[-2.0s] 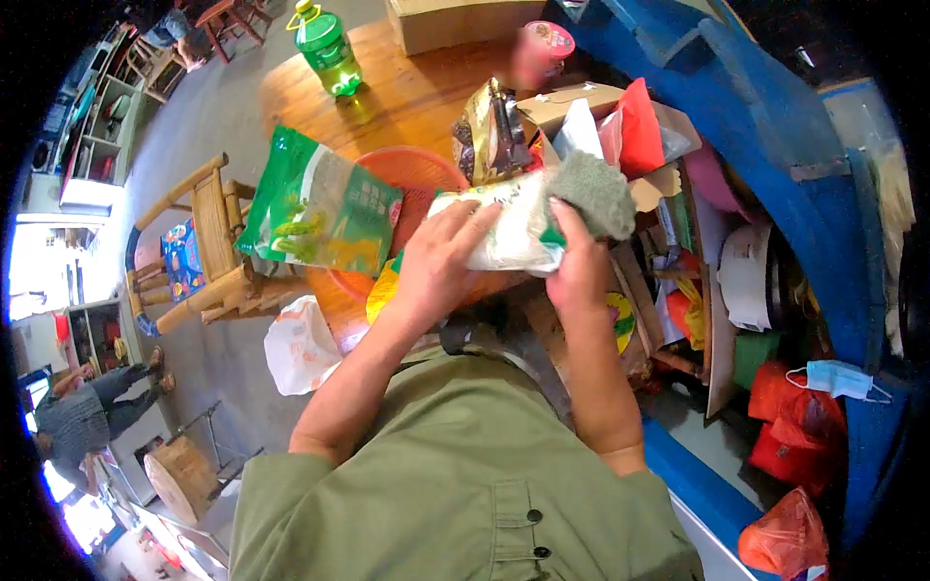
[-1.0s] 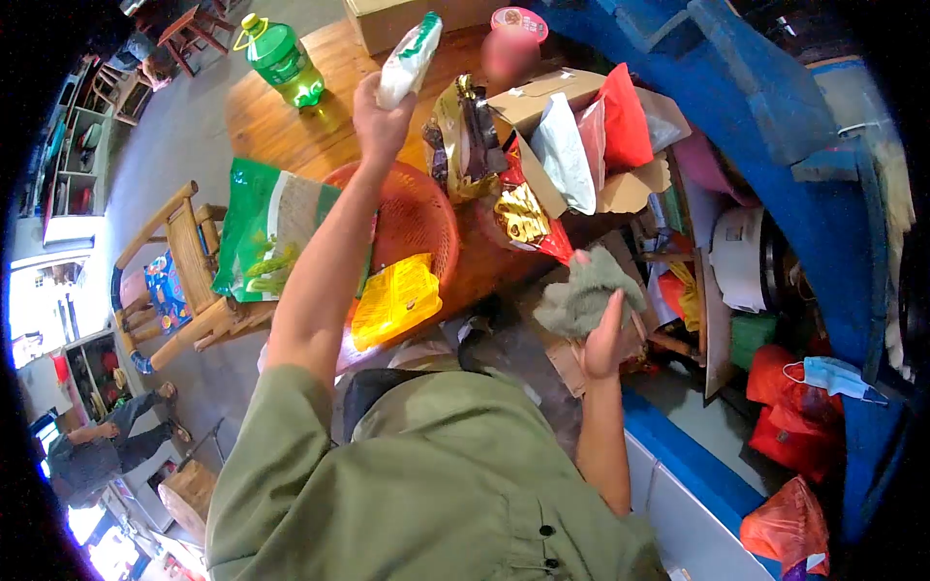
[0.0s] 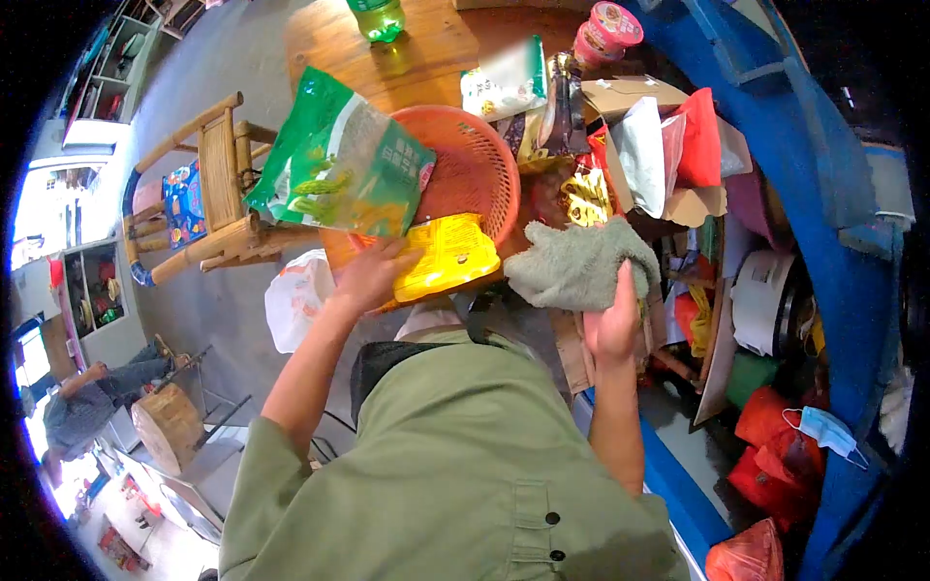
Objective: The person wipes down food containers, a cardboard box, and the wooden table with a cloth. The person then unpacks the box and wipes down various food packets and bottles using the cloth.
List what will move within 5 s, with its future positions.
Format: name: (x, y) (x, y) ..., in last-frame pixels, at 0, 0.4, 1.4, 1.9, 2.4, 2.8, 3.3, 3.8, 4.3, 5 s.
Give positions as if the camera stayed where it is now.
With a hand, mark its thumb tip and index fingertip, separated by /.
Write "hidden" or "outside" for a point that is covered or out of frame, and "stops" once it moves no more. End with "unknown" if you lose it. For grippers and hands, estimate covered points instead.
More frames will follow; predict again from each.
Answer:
grey-green cloth: (581, 264) (596, 266) (570, 298) (513, 292) (349, 377) (347, 328) (356, 340) (294, 377) (259, 404) (260, 367)
yellow flour packet: (443, 256) (472, 220) (566, 473) outside (210, 487) (260, 491) (266, 499) (255, 502) (220, 565) (206, 545)
left hand: (393, 269)/(415, 248) (440, 234)/(452, 213) (370, 361)/(419, 288) (387, 451)/(368, 396) (272, 390)/(277, 359) (317, 422)/(313, 389) (305, 458)/(311, 421) (338, 476)/(262, 440) (301, 495)/(232, 456) (274, 468)/(250, 444)
right hand: (630, 263)/(605, 230) (640, 274)/(621, 240) (545, 325)/(529, 276) (483, 298)/(460, 259) (334, 385)/(321, 353) (327, 335)/(308, 319) (352, 387)/(336, 337) (281, 405)/(278, 356) (284, 449)/(265, 372) (262, 390)/(246, 376)

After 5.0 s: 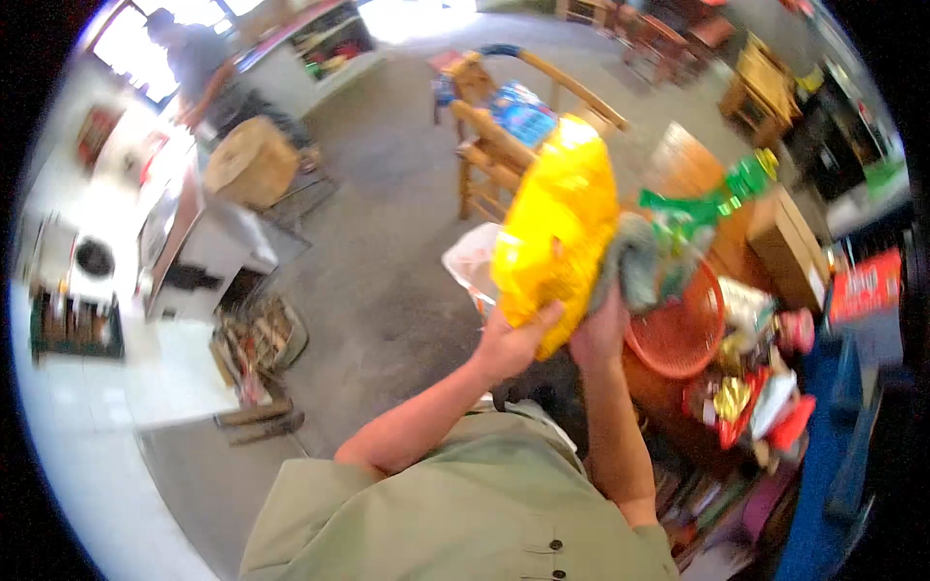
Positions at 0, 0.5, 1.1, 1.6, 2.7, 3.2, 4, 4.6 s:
grey-green cloth: (632, 261) (629, 327) (694, 380) (754, 375) (755, 419) (770, 357) (732, 377) (688, 311)
yellow flour packet: (557, 235) (608, 252) (587, 387) (671, 374) (741, 275) stops
large green noodle bag: (676, 240) (676, 240) (676, 240) (676, 240) (676, 240) (690, 243) (690, 248) (717, 275)
left hand: (555, 306)/(555, 271) (585, 317)/(589, 282) (586, 372)/(604, 364) (685, 372)/(682, 372) (738, 299)/(737, 284) (657, 272)/(644, 251) (671, 264)/(672, 255) (696, 305)/(695, 297)
right hand: (606, 268)/(589, 247) (631, 315)/(609, 293) (684, 382)/(704, 356) (743, 361)/(746, 353) (782, 440)/(757, 403) (804, 376)/(783, 341) (752, 399)/(745, 371) (698, 301)/(706, 292)

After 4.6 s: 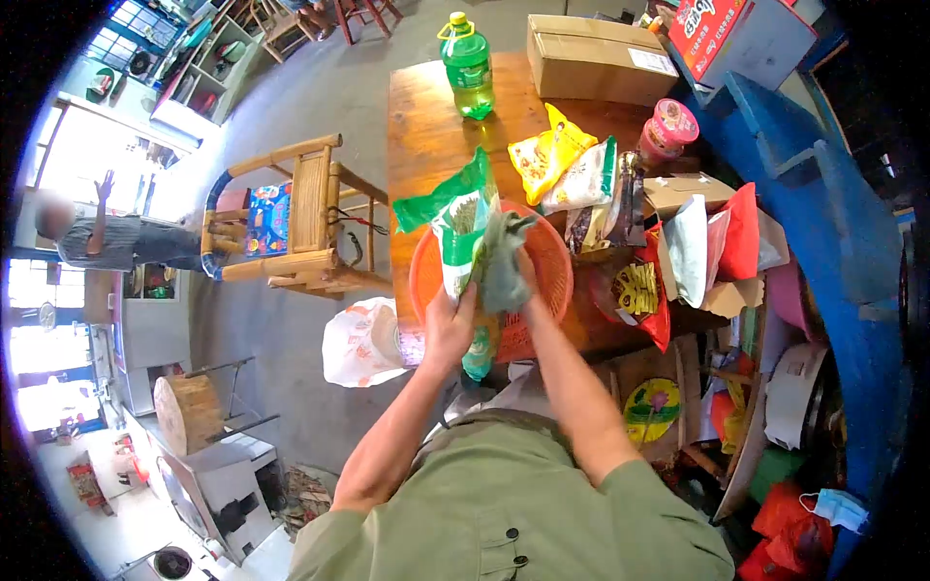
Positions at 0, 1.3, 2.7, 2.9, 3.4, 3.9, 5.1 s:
grey-green cloth: (504, 261) (499, 344) hidden hidden (479, 322) (216, 392) (419, 193)
large green noodle bag: (459, 240) (446, 264) (544, 297) (560, 290) (321, 252) (338, 287) (411, 230)
left hand: (471, 287)/(471, 272) (411, 311)/(412, 297) (421, 344)/(433, 322) (430, 407)/(366, 312) (419, 381)/(385, 339) (361, 397)/(350, 350) (428, 267)/(418, 226)
right hand: (503, 245)/(510, 222) (481, 319)/(461, 321) (506, 318)/(477, 299) (537, 328)/(507, 303) (444, 309)/(455, 265) (239, 421)/(156, 381) (277, 128)/(352, 100)

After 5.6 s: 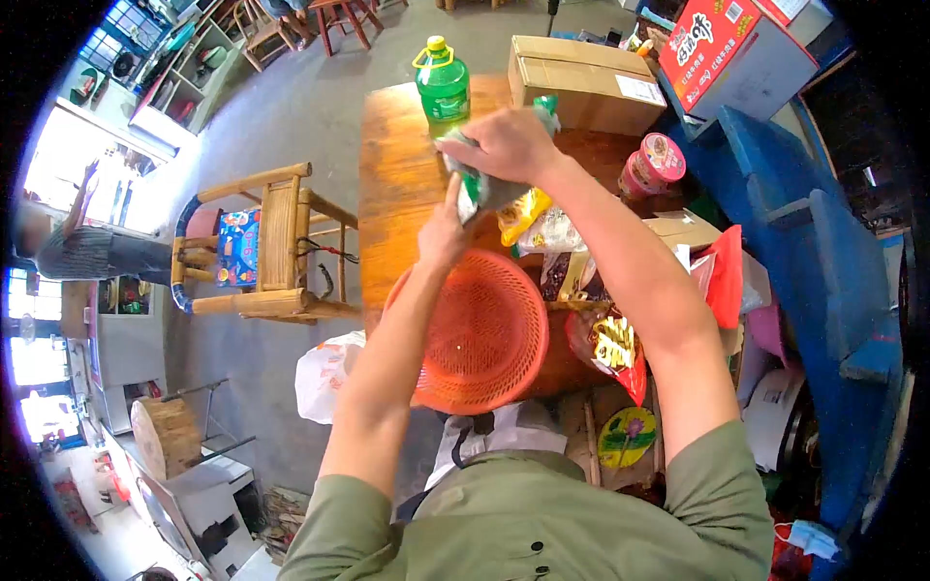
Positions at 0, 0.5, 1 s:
grey-green cloth: (480, 167) (606, 170) (571, 173)
large green noodle bag: (477, 186) (522, 190) (524, 207)
left hand: (482, 214)/(455, 176) (509, 234)/(492, 195) (521, 247)/(517, 196)
right hand: (443, 150)/(475, 155) (669, 126)/(634, 121) (597, 151)/(583, 146)

